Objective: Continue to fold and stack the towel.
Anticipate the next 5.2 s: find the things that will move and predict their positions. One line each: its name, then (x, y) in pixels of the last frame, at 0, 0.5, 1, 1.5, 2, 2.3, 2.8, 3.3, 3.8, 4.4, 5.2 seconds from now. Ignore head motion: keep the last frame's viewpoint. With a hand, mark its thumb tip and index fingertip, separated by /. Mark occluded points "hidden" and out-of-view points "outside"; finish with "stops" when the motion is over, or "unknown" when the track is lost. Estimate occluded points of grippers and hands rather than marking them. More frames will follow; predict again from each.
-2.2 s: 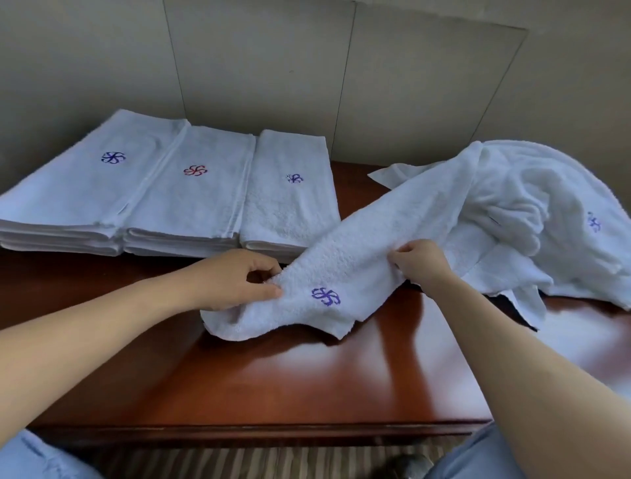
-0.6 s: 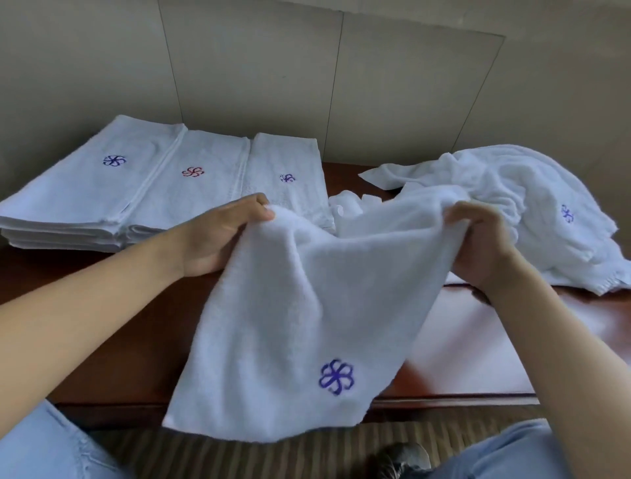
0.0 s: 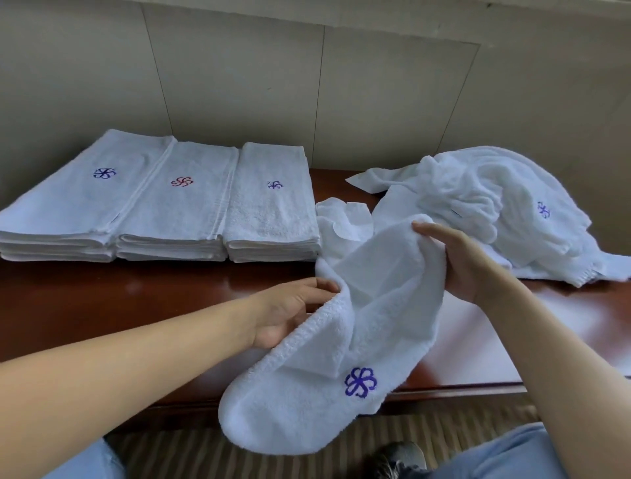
white towel with purple flower logo: (355, 321) (415, 297) (314, 273) (310, 282) (314, 266) (309, 262) (297, 250) (263, 195) (260, 257) (258, 265) (246, 262)
left hand: (344, 304)/(343, 293) (373, 191)/(381, 163) (203, 172)/(206, 144) (212, 211)/(214, 205) (199, 178)/(194, 161) (188, 173)/(186, 162) (118, 138)/(106, 124) outside (197, 235)/(191, 201) (170, 293)/(141, 290) (138, 273)/(136, 275)
right hand: (411, 226)/(393, 236) (546, 176)/(496, 178) (450, 174)/(444, 170) (388, 185)/(384, 188) (441, 176)/(444, 167) (443, 183)/(434, 172) (499, 148)/(480, 134) outside (355, 246)/(350, 237) (356, 304)/(375, 307) (340, 308)/(348, 310)

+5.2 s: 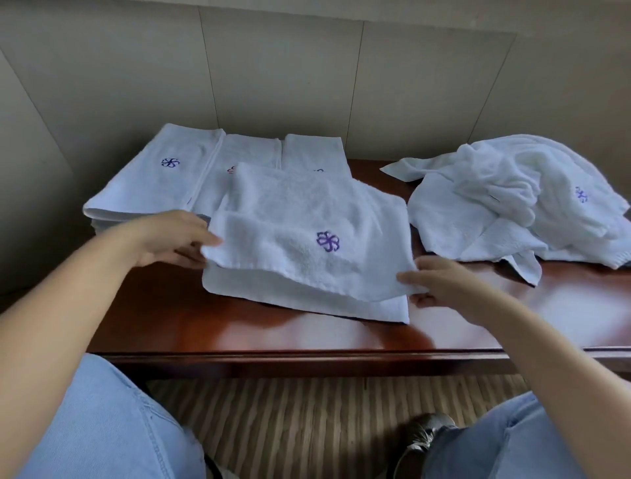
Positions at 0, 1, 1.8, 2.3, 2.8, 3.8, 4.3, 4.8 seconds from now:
white towel with purple flower logo: (311, 237) (304, 242) (302, 241) (302, 242) (301, 242) (307, 230) (321, 192) (354, 112)
left hand: (221, 245)/(217, 247) (202, 278)/(206, 275) (202, 286)/(199, 276) (203, 284)/(202, 277) (202, 280)/(200, 279) (194, 245)/(200, 247) (210, 167)/(221, 145) (190, 22)/(202, 23)
right hand: (394, 278)/(400, 281) (388, 310)/(391, 311) (393, 314)/(395, 307) (394, 319)/(396, 310) (405, 307)/(404, 314) (440, 287)/(432, 280) (469, 200)/(466, 178) (551, 46)/(525, 62)

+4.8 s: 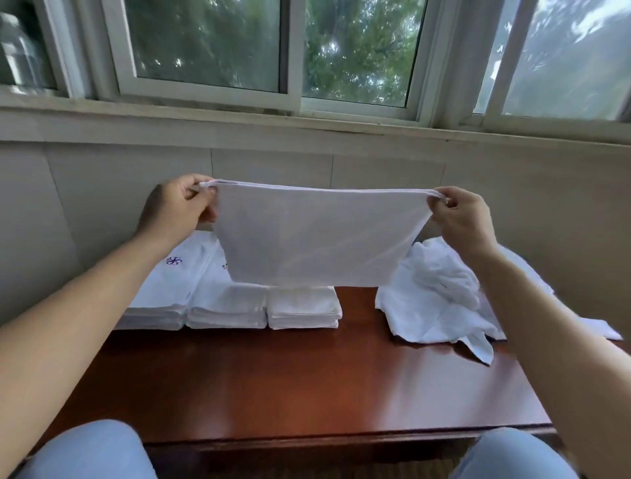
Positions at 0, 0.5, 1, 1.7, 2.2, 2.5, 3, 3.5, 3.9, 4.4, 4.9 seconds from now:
white towel with purple flower logo: (317, 235) (311, 344) (299, 358) (302, 363) (303, 365) (304, 365) (301, 369) stops
left hand: (209, 188)/(217, 189) (208, 231)/(200, 239) (214, 273)/(215, 273) (212, 363)/(209, 373) (205, 374)/(196, 374) (213, 388)/(206, 385) (210, 388)/(192, 391) (282, 354)/(282, 329) (296, 360)/(294, 338) (263, 362)/(251, 338) (335, 367)/(334, 347)
right hand: (437, 199)/(426, 205) (426, 240)/(431, 249) (374, 272)/(368, 266) (398, 360)/(397, 361) (398, 378)/(399, 377) (396, 386)/(400, 378) (394, 393)/(402, 382) (342, 353)/(339, 343) (305, 353)/(302, 341) (349, 349)/(356, 332) (366, 363)/(370, 337)

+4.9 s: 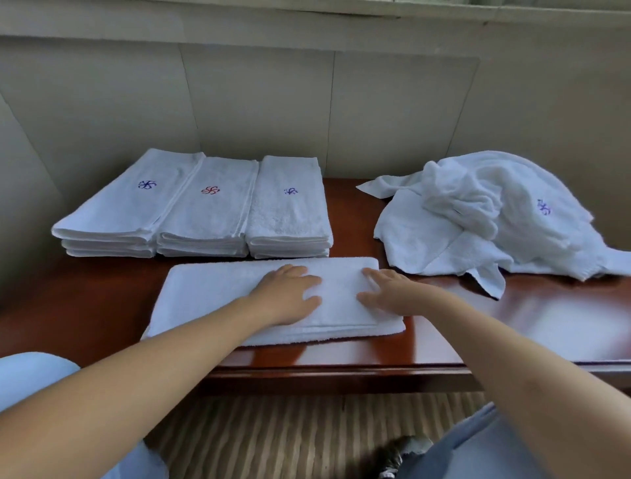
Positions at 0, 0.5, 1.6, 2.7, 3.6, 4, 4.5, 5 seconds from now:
white towel with purple flower logo: (271, 301) (271, 301) (291, 281) (245, 125) (293, 217) (292, 213) (291, 213) (289, 202)
left hand: (320, 297)/(321, 277) (371, 263)/(373, 259) (348, 208)/(349, 195) (215, 2)/outside (272, 162)/(266, 143) (272, 169)/(267, 154) (269, 162)/(272, 154) (283, 173)/(283, 170)
right hand: (357, 293)/(364, 267) (378, 298)/(378, 274) (394, 251)/(392, 247) (327, 19)/outside (297, 166)/(307, 143) (302, 171)/(308, 155) (312, 165)/(317, 169) (304, 172)/(312, 160)

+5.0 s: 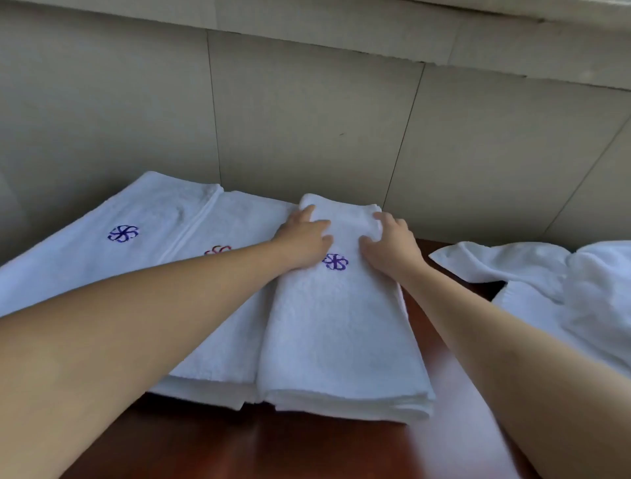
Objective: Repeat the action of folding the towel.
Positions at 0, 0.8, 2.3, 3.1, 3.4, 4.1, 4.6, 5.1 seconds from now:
white towel with purple flower logo: (601, 291) (601, 291) (566, 298) (526, 270) (443, 286) (363, 392) (362, 385) (394, 387)
left hand: (329, 234)/(328, 225) (404, 397)/(398, 328) outside outside (584, 217)/(533, 210) (311, 458)/(314, 395) outside/(259, 457) (309, 455)/(313, 436)
right hand: (363, 237)/(375, 216) (419, 399)/(420, 331) outside unknown

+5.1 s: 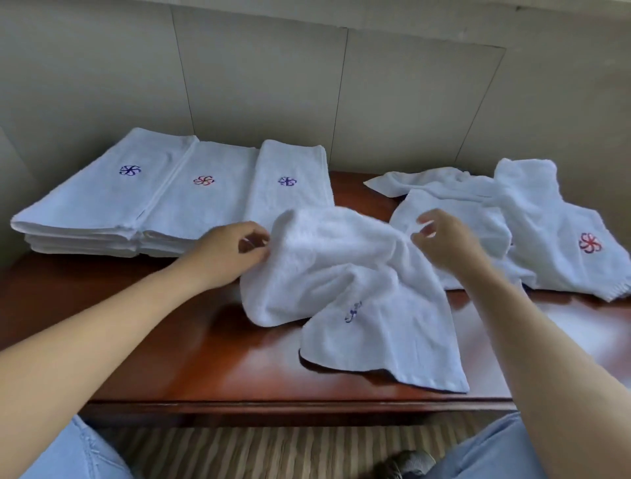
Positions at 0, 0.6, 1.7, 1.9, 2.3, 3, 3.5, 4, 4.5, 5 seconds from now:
white towel with purple flower logo: (350, 291) (353, 292) (342, 265) (341, 265) (339, 263) (343, 231) (339, 222) (325, 207) (334, 197) (320, 197)
left hand: (270, 250)/(272, 242) (253, 271)/(252, 277) (238, 185)/(239, 168) (247, 195)/(244, 174) (253, 207)/(257, 191) (181, 110)/(189, 87) (132, 62)/(148, 36) (147, 71)/(145, 48) (149, 58)/(146, 45) (59, 19)/(47, 11)
right hand: (415, 234)/(418, 223) (412, 262)/(425, 268) (435, 240)/(425, 238) (421, 245)/(417, 247) (414, 239)/(413, 238) (528, 129)/(528, 111) (566, 91)/(575, 43) (528, 128)/(522, 101) (558, 75)/(544, 67) outside

